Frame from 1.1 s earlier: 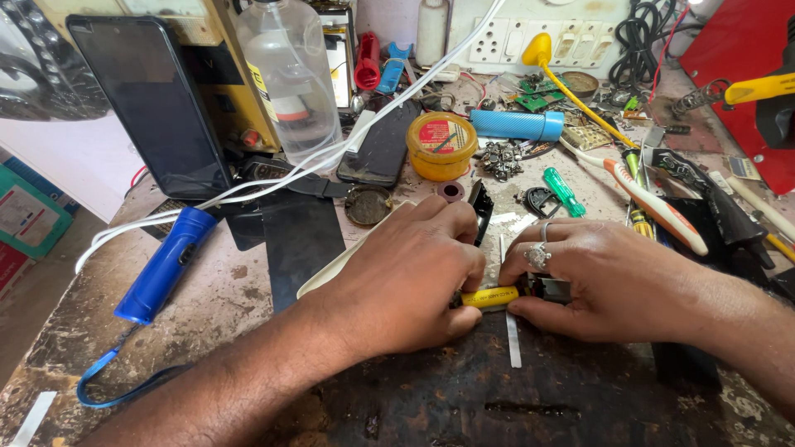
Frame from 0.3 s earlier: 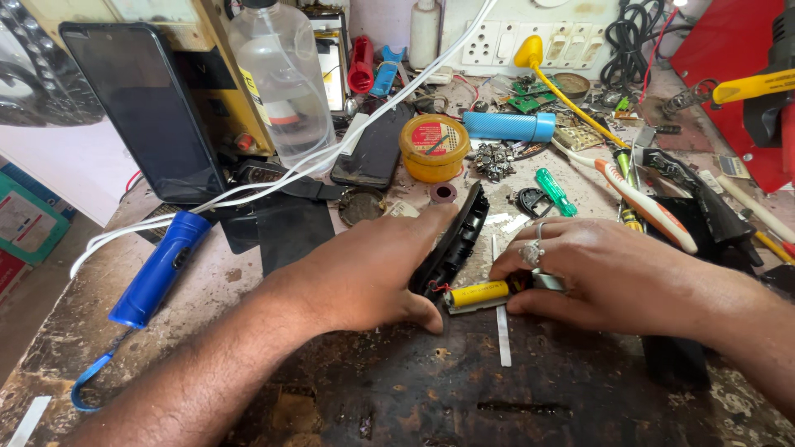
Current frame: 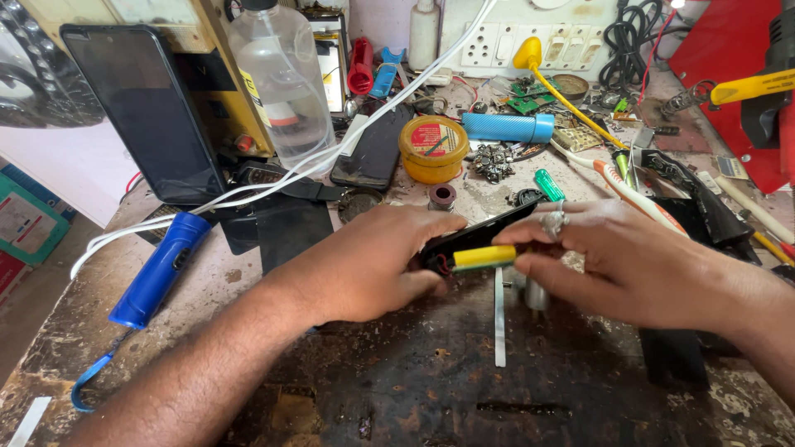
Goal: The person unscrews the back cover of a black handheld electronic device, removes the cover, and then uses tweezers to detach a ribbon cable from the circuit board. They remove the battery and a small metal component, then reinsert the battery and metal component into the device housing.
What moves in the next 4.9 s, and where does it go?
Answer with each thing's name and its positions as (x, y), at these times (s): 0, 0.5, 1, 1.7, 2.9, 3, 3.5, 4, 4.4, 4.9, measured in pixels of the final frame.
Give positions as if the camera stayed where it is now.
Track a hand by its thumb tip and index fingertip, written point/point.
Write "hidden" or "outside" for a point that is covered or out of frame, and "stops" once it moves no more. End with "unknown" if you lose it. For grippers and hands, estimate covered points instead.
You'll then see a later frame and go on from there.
black plastic trimmer housing: (478, 236) (468, 229) (471, 237) (481, 244) (491, 268) (490, 270) (489, 271) (493, 274) (491, 276) (490, 252)
green circuit board with yellow battery: (484, 258) (494, 236) (491, 241) (483, 243) (481, 252) (481, 254) (479, 256) (483, 259) (487, 263) (489, 243)
small silver motor: (535, 293) (555, 267) (535, 263) (563, 236) (543, 237) (543, 233) (541, 238) (539, 255) (542, 255) (536, 235)
left hand: (438, 285)/(461, 216) (464, 283)/(481, 190) (459, 276)/(481, 216) (438, 272)/(466, 225) (455, 291)/(463, 234) (454, 293)/(462, 236) (452, 293)/(465, 240) (473, 294)/(478, 230) (467, 303)/(481, 259) (464, 277)/(474, 237)
right hand: (526, 275)/(500, 242) (522, 220)/(507, 226) (517, 246)/(532, 233) (570, 259)/(560, 235) (565, 242)/(529, 218) (556, 264)/(524, 228) (543, 261)/(520, 233) (546, 275)/(530, 242) (555, 274)/(548, 242) (552, 257)/(548, 230)

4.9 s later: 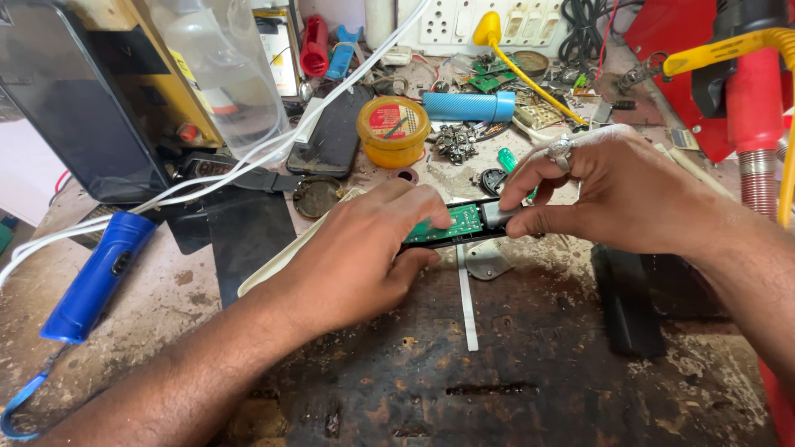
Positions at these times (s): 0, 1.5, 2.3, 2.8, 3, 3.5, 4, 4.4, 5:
black plastic trimmer housing: (455, 233) (466, 174) (462, 193) (469, 209) (465, 202) (468, 204) (470, 221) (427, 177) (416, 165)
green circuit board with yellow battery: (452, 223) (465, 193) (456, 201) (470, 222) (472, 221) (471, 224) (476, 231) (439, 177) (433, 163)
small silver motor: (499, 214) (511, 183) (502, 172) (497, 173) (501, 176) (499, 175) (486, 162) (406, 114) (381, 106)
left hand: (429, 259)/(437, 219) (426, 231)/(452, 196) (452, 246)/(453, 196) (459, 252)/(460, 232) (461, 246)/(461, 208) (462, 255)/(467, 217) (470, 241)/(486, 230) (447, 198)/(437, 161) (434, 184)/(430, 131)
right hand: (516, 234)/(511, 208) (540, 202)/(520, 154) (513, 172)/(495, 143) (517, 179)/(490, 148) (502, 197)/(489, 148) (499, 203)/(483, 135) (487, 199)/(476, 124) (492, 210)/(480, 178) (496, 214)/(495, 198)

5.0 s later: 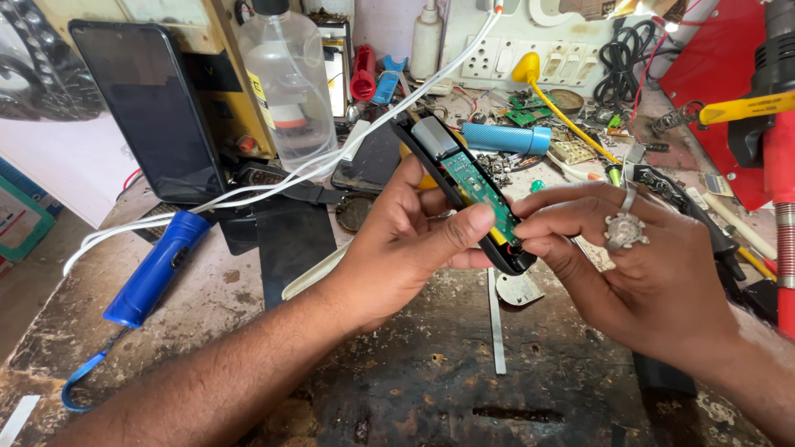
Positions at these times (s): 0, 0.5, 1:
green circuit board with yellow battery: (478, 194) (477, 200) (490, 205)
small silver motor: (435, 138) (435, 141) (451, 156)
left hand: (480, 213)/(476, 164) (478, 229)/(472, 170) (497, 250)/(490, 181)
right hand: (535, 246)/(535, 231) (539, 256)/(537, 245) (521, 261)/(535, 239)

